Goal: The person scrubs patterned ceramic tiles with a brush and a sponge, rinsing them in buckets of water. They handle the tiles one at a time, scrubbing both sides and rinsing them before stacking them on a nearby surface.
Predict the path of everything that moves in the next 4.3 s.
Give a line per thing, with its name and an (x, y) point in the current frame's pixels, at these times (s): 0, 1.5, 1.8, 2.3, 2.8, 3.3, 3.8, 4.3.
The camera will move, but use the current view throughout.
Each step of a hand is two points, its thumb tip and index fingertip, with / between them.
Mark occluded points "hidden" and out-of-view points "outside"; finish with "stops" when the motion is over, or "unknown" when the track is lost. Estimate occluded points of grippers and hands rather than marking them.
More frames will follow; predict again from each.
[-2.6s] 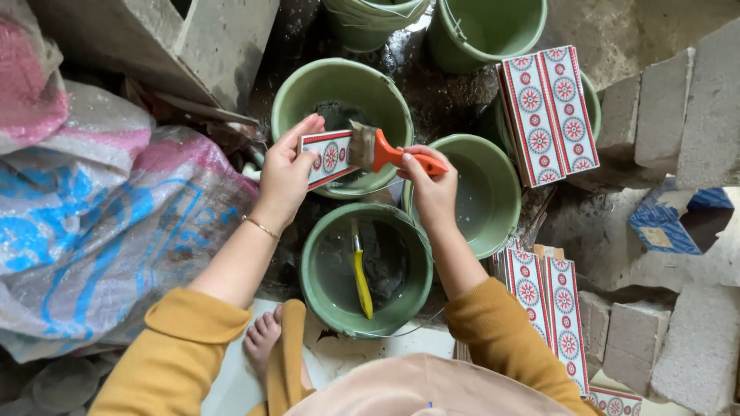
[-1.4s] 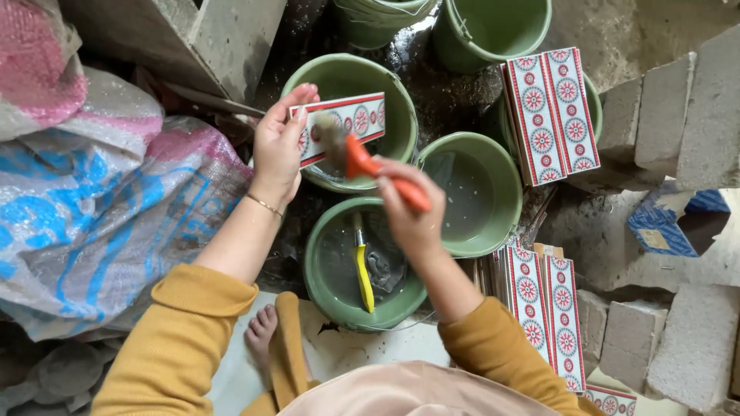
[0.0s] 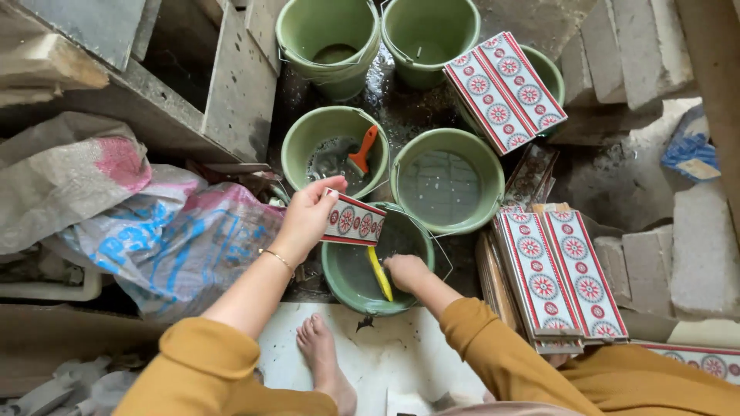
red and white patterned ceramic tile: (353, 221) (395, 235) (393, 236) (388, 232) (369, 233) (365, 234) stops
gray scrubbing sponge: hidden (373, 229) (384, 220) (386, 220) (378, 244) (368, 234) (358, 223) (369, 227)
left hand: (335, 197)/(344, 179) (338, 248)/(353, 242) (336, 247)/(354, 240) (345, 235)/(348, 229) (331, 251)/(320, 237) (361, 254)/(343, 230) (360, 265)/(327, 239) (359, 267)/(306, 242)
right hand: (394, 273)/(388, 270) (367, 260)/(359, 247) (392, 239)/(381, 229) (384, 239)/(378, 230) (378, 271)/(376, 267) (405, 275)/(403, 274) (369, 236)/(362, 214) (390, 240)/(377, 220)

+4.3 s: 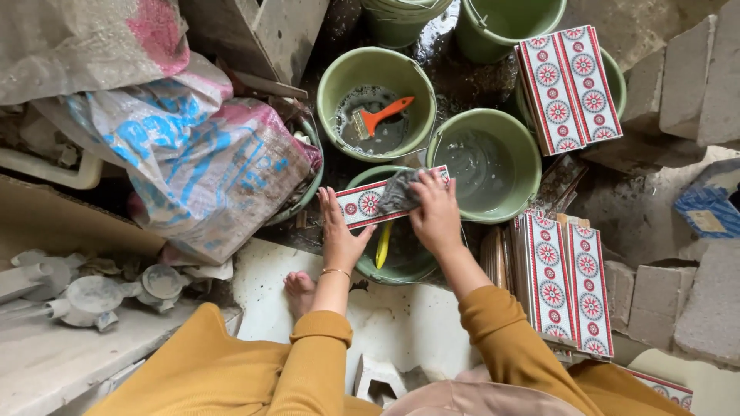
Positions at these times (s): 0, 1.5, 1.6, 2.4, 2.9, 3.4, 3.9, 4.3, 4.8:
red and white patterned ceramic tile: (388, 198) (399, 191) (402, 178) (395, 202) (395, 202) (399, 201) stops
gray scrubbing sponge: (400, 191) (454, 168) (460, 170) (411, 196) (426, 194) (357, 210) (385, 211) (403, 198) (397, 198)
left hand: (375, 229)/(328, 188) (349, 195)/(338, 161) (353, 189)/(359, 169) (372, 232)/(340, 200) (372, 233)/(339, 199) (370, 235)/(328, 198) (373, 234)/(334, 195) (403, 232)/(383, 198) (401, 236)/(384, 199)
right hand: (417, 209)/(411, 185) (458, 184)/(466, 150) (467, 181)/(469, 161) (420, 206)/(417, 186) (432, 200)/(424, 195) (365, 225)/(355, 207) (400, 219)/(389, 218) (406, 218)/(392, 201) (395, 216)/(386, 212)

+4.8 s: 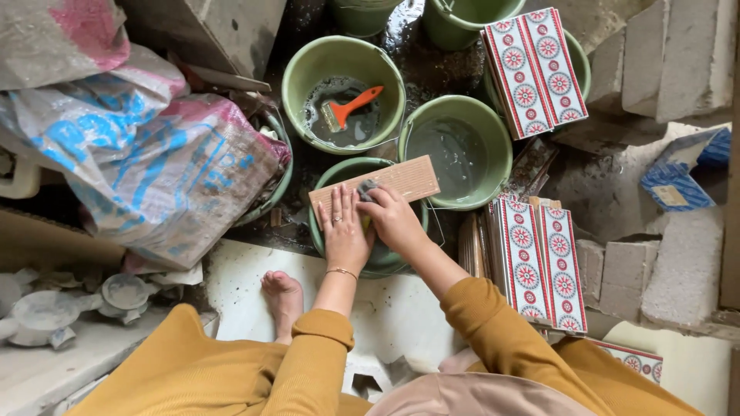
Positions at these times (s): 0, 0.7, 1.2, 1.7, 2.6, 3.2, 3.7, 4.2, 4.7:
red and white patterned ceramic tile: (375, 192) (373, 193) (370, 192) (374, 193) (372, 192) (373, 193) (403, 176) (394, 161) (356, 177)
gray scrubbing sponge: (368, 190) (417, 178) (411, 169) (391, 174) (353, 214) (353, 212) (430, 211) (381, 229) (381, 229)
left hand: (376, 228)/(355, 192) (364, 228)/(355, 193) (358, 228)/(352, 193) (350, 228)/(314, 194) (343, 232)/(315, 194) (333, 233)/(319, 193) (366, 194)/(364, 190) (361, 164)/(356, 168) (305, 192)/(312, 197)
right hand: (367, 209)/(358, 205) (423, 192)/(413, 187) (416, 173)/(411, 169) (391, 194)/(392, 187) (362, 224)/(354, 221) (364, 221)/(358, 214) (434, 216)/(428, 204) (385, 245)/(384, 230) (374, 244)/(383, 229)

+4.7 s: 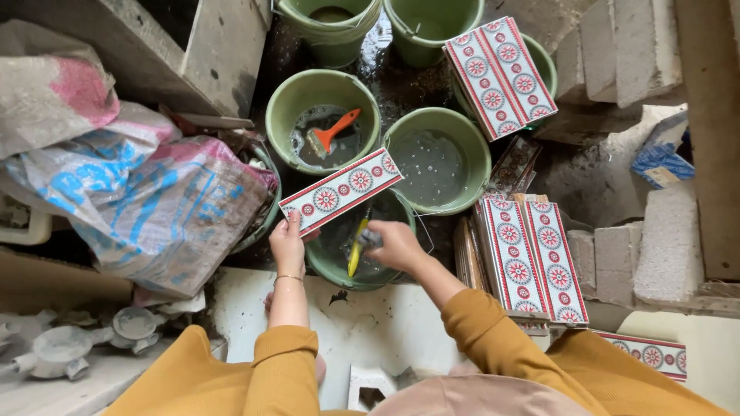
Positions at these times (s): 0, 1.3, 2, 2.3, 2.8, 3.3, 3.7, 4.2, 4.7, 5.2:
red and white patterned ceramic tile: (341, 192) (360, 186) (366, 210) (346, 192) (345, 197) (357, 192) (372, 210) (347, 187) (348, 205) (349, 205)
gray scrubbing sponge: (369, 238) hidden (426, 181) (377, 223) (349, 223) (355, 173) (360, 136) (345, 241) (416, 202) (412, 170)
left hand: (294, 211)/(302, 215) (298, 205)/(308, 203) (295, 193)/(307, 193) (310, 179)/(336, 175) (325, 185)/(355, 178) (332, 178)/(361, 181) (353, 180)/(390, 189) (320, 174)/(356, 170) (371, 219)/(363, 168) (368, 225)/(352, 171)
right hand: (364, 253)/(371, 239) (323, 219)/(304, 203) (407, 207)/(407, 175) (396, 234)/(369, 204) (348, 234)/(334, 205) (350, 221)/(332, 197) (363, 147)/(352, 125) (362, 265)/(339, 257) (413, 204)/(408, 189) (420, 183)/(412, 163)

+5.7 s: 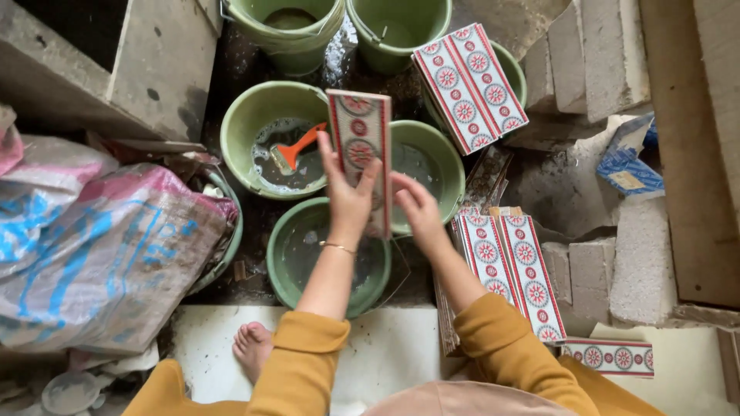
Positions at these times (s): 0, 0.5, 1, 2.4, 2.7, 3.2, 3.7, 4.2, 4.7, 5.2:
red and white patterned ceramic tile: (362, 159) (405, 159) (400, 154) (428, 154) (428, 186) (441, 178) (393, 153) (395, 163) (418, 139) (392, 163)
left hand: (384, 161)/(323, 131) (399, 178)/(397, 169) (397, 188)/(393, 184) (394, 168)/(372, 152) (407, 194)/(398, 167) (404, 168)/(385, 168) (378, 137)/(375, 130) (365, 139)/(373, 147) (403, 116)/(393, 110) (385, 150)/(377, 136)
right hand: (400, 190)/(391, 176) (410, 175)/(408, 169) (411, 141)/(404, 155) (452, 164)/(451, 145) (432, 181)/(427, 168) (450, 176)/(454, 165) (440, 169)/(444, 158) (432, 140)/(424, 132) (414, 158)/(414, 153) (441, 168)/(427, 166)

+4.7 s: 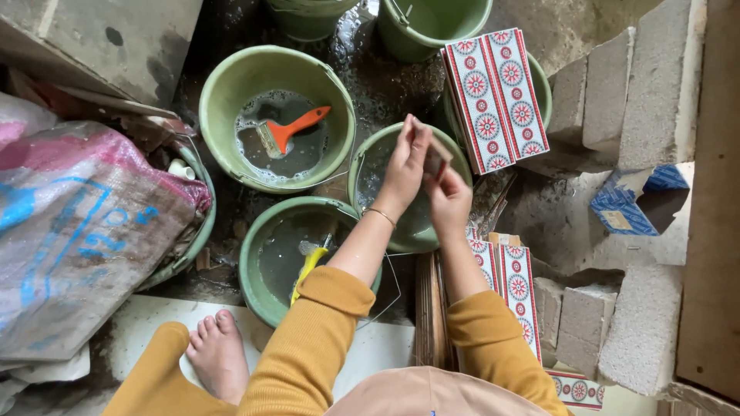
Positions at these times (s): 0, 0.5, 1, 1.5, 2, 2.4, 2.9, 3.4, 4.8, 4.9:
red and white patterned ceramic tile: (435, 155) (396, 172) (397, 163) (415, 172) (478, 176) (402, 161) (390, 156) (396, 157) (451, 204) (448, 209)
left hand: (427, 130)/(411, 115) (392, 157)/(383, 137) (398, 161)/(388, 138) (410, 154)/(416, 148) (412, 178)/(381, 162) (373, 128)/(374, 121) (389, 159)/(391, 148) (391, 166)/(396, 152) (436, 198)/(455, 175) (436, 194)/(451, 171)
right hand: (425, 174)/(426, 169) (443, 180)/(428, 175) (442, 174)/(447, 161) (403, 191)/(415, 160) (538, 174)/(564, 146) (441, 189)/(450, 174) (438, 148)/(417, 150) (442, 189)/(432, 188) (444, 218)/(455, 197) (448, 217)/(467, 195)

